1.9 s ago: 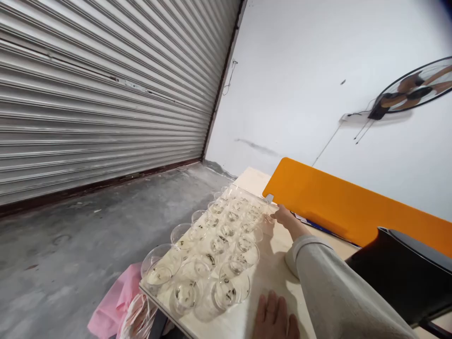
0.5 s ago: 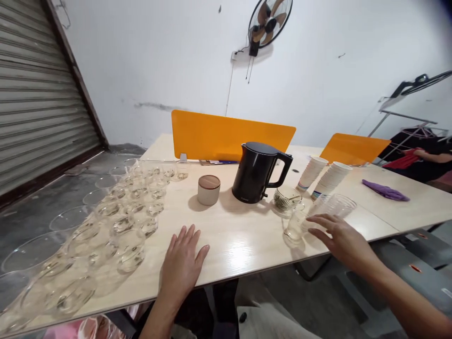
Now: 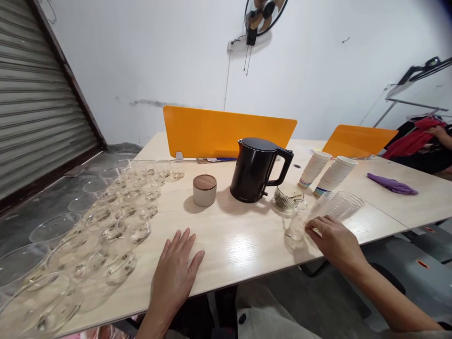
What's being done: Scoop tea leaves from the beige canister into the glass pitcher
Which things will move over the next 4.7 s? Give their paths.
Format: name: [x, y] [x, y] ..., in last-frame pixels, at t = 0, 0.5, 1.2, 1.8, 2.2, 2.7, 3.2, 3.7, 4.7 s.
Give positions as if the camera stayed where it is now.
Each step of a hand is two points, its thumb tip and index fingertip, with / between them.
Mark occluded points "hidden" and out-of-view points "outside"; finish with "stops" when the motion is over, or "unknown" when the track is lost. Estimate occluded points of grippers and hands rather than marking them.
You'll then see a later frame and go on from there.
beige canister: [204, 193] [204, 193] [204, 193] [204, 193] [204, 193] [207, 188] [244, 225] [205, 250] [219, 249]
round wooden lid: [205, 182] [205, 182] [205, 182] [205, 182] [205, 182] [205, 176] [247, 213] [207, 246] [256, 233]
clear plastic cup: [299, 227] [300, 226] [237, 212] [207, 219] stops
left hand: [199, 250]/[195, 236] [200, 251]/[195, 237] [200, 248]/[195, 233] [200, 247]/[196, 232] [201, 247]/[197, 232] [201, 247]/[196, 231] [203, 251]/[196, 230] [215, 267]/[206, 229] [218, 273]/[206, 235]
right hand: [307, 226]/[308, 232] [312, 226]/[308, 229] [247, 213]/[245, 216] [212, 223]/[205, 225] [211, 187]/[211, 175] [199, 181]/[200, 172] [236, 223]/[240, 197] [199, 258]/[202, 224] [264, 223]/[271, 208]

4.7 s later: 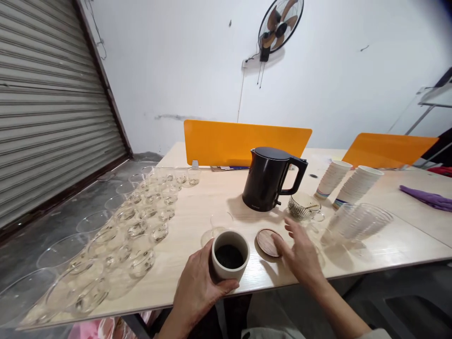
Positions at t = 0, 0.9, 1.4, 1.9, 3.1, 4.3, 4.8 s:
long gold spoon: [309, 207] [304, 206] [318, 198] [279, 219] [250, 231] [236, 212] [316, 194]
right hand: [276, 232]/[284, 217] [310, 199]/[307, 204] [334, 192]/[328, 196] [307, 216]/[300, 214] [266, 215]/[262, 220] [247, 211]/[244, 211] [336, 195]/[329, 194]

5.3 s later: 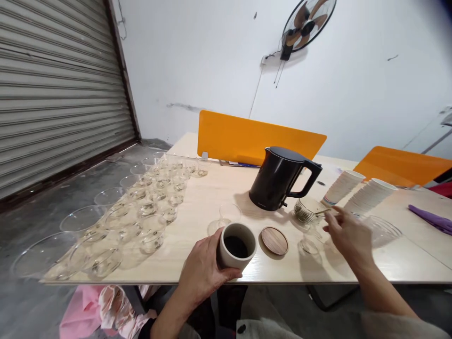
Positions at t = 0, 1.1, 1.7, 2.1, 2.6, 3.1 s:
beige canister: [237, 247] [263, 190] [229, 186] stops
left hand: [238, 272]/[227, 228] [243, 281]/[230, 228] [241, 269]/[230, 230] [238, 264]/[230, 231] [226, 244]/[217, 221] [226, 246]/[226, 225]
right hand: [326, 209]/[329, 205] [263, 195]/[274, 172] [227, 185]/[233, 170] [230, 187]/[236, 169] [251, 191]/[255, 177] [278, 204]/[278, 190]

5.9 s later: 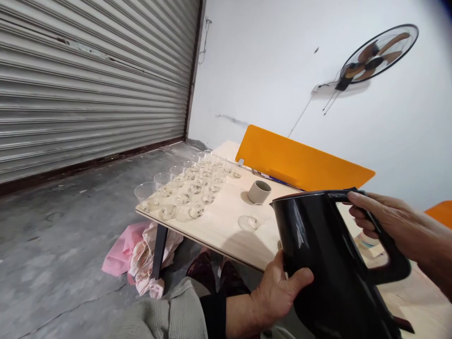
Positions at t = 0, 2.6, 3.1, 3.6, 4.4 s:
black electric kettle: [328, 264] hidden [301, 193] stops
left hand: [316, 272]/[307, 248] [243, 218]/[239, 207] [245, 221]/[242, 212] [247, 221]/[245, 208] [247, 226]/[250, 212]

